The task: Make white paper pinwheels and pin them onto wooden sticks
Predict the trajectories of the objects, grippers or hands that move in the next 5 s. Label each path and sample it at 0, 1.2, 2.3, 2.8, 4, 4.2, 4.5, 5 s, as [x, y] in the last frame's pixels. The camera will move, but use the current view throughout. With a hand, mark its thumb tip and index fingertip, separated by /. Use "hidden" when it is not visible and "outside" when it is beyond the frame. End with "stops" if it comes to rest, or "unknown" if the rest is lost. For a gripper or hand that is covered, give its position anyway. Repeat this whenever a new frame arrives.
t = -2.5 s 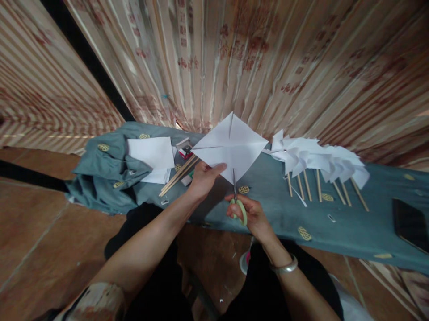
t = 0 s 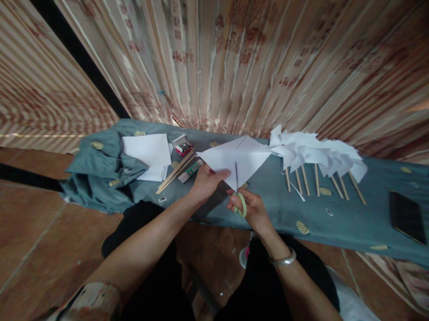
white paper square with diagonal slits: [235, 157] [239, 160] [220, 157] [236, 182] [237, 158] [237, 156] [233, 155] [219, 139]
green-handled scissors: [238, 193] [240, 193] [269, 195] [277, 181] [264, 179] [262, 179] [257, 180] [234, 205]
left hand: [232, 172]/[228, 168] [234, 176]/[230, 174] [218, 167]/[215, 161] [227, 186]/[226, 178] [240, 172]/[233, 165] [239, 170]/[231, 162] [236, 167]/[227, 158] [222, 153]/[213, 143]
right hand: [228, 196]/[227, 197] [230, 195]/[234, 203] [257, 199]/[256, 196] [259, 187]/[266, 177] [249, 177]/[251, 177] [247, 178]/[250, 177] [243, 181]/[246, 181] [223, 211]/[224, 210]

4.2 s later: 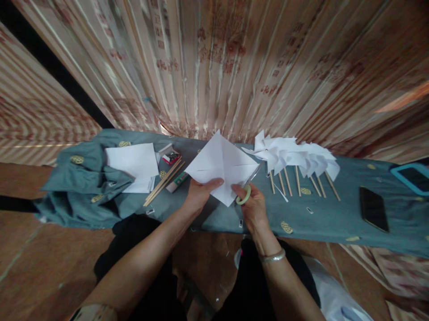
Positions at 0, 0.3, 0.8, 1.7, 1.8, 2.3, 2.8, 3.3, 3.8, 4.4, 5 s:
white paper square with diagonal slits: [222, 166] [218, 165] [205, 149] [215, 158] [214, 157] [213, 158] [216, 161] [218, 163] [218, 164] [222, 166] [224, 168]
green-handled scissors: [247, 186] [242, 188] [221, 215] [221, 212] [221, 212] [221, 213] [224, 211] [224, 211] stops
left hand: [224, 180]/[217, 171] [221, 177]/[213, 168] [208, 164]/[199, 154] [215, 171]/[208, 162] [215, 171]/[208, 161] [213, 170]/[206, 158] [218, 174]/[210, 165] [219, 176]/[213, 170] [219, 177]/[214, 170] [221, 180]/[215, 173] [223, 184]/[216, 177]
right hand: [233, 186]/[236, 185] [228, 189]/[232, 189] [211, 220]/[212, 218] [213, 215]/[213, 217] [213, 215]/[213, 217] [211, 218]/[213, 215] [213, 216]/[215, 213] [213, 215]/[215, 212] [214, 214]/[217, 212] stops

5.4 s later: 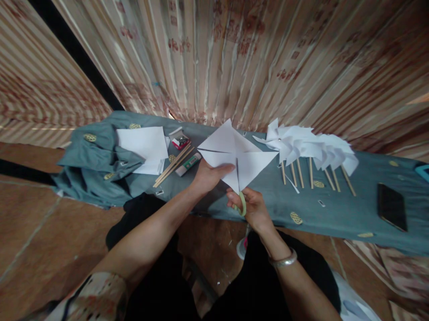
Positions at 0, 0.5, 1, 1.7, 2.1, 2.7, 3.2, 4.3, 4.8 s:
white paper square with diagonal slits: [236, 153] [235, 154] [222, 149] [230, 176] [228, 176] stops
green-handled scissors: [239, 192] [240, 192] [236, 199] [279, 182] [277, 181] [274, 181] [275, 185] stops
left hand: [234, 167]/[228, 162] [234, 168]/[229, 162] [223, 160]/[215, 148] [221, 181]/[220, 170] [221, 194]/[228, 183] [223, 200]/[229, 187] [225, 203]/[229, 187] [229, 196]/[228, 201] [230, 208]/[229, 213]
right hand: [226, 193]/[227, 196] [226, 193]/[228, 198] [226, 208]/[229, 205] [276, 191]/[284, 181] [275, 189]/[283, 181] [273, 181]/[274, 177] [237, 183]/[233, 173] [189, 148]/[186, 149] [190, 164]/[186, 167]

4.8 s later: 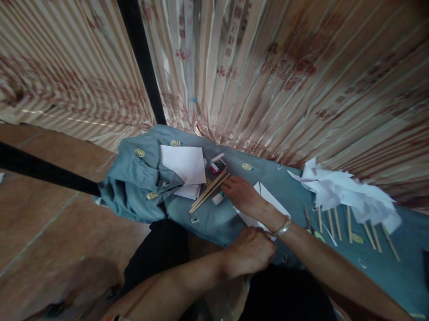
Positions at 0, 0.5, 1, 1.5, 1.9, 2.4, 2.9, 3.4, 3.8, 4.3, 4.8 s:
green and white glue stick: [224, 193] [274, 181] [272, 201] [265, 210] [268, 200] [291, 201] [298, 209] [292, 210] [287, 208] [282, 207] [279, 205]
white glue stick cap: [217, 199] [257, 185] [256, 202] [258, 196] [252, 199] [229, 197] [227, 194] [230, 191] stops
left hand: [270, 252]/[267, 256] [253, 207]/[255, 211] [262, 208]/[257, 195] [265, 201]/[260, 190] [259, 203]/[254, 194] [229, 200]/[234, 191] [228, 198]/[235, 187] [264, 231]/[269, 220] [265, 236]/[268, 222] stops
right hand: [228, 191]/[222, 192] [267, 184]/[265, 185] [271, 206]/[264, 202] [264, 213]/[259, 208] [272, 201]/[267, 197] [297, 197]/[291, 200] [305, 205]/[297, 208] [293, 207]/[289, 210] [281, 208]/[281, 208] [274, 208]/[277, 207] [271, 206]/[274, 206]

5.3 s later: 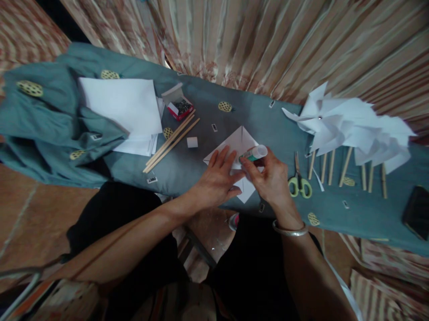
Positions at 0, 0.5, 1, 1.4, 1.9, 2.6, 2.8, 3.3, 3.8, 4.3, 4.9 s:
green and white glue stick: [253, 155] [252, 159] [256, 160] [258, 159] [260, 157] [258, 155] [257, 154] [255, 153] [253, 155] [254, 158] [273, 156]
right hand: [242, 159]/[247, 157] [242, 164]/[247, 160] [246, 164]/[250, 161] [248, 164]/[252, 160] [249, 161]/[254, 158] [247, 159]/[252, 155] [246, 158]/[252, 155] [243, 158]/[249, 154] [242, 160]/[247, 156] [244, 163]/[248, 159] [261, 158]/[267, 154]

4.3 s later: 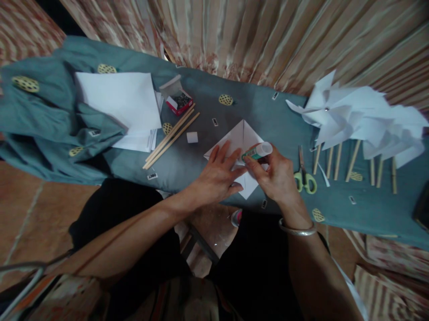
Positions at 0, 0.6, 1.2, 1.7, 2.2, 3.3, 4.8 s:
green and white glue stick: [256, 152] [276, 150] [286, 145] [270, 154] [251, 160] [244, 163] [196, 138]
white glue stick cap: [192, 137] [192, 137] [195, 138] [198, 139] [213, 132] [219, 156] [181, 146]
left hand: [242, 190]/[247, 172] [240, 189]/[246, 171] [206, 149]/[212, 128] [203, 146]/[203, 134] [213, 134]/[214, 130] [222, 167]/[231, 154] [220, 181]/[227, 172]
right hand: [246, 158]/[250, 154] [264, 152]/[269, 148] [299, 140]/[289, 141] [283, 150]/[272, 149] [260, 161]/[258, 154] [254, 173]/[255, 162] [264, 171]/[261, 165]

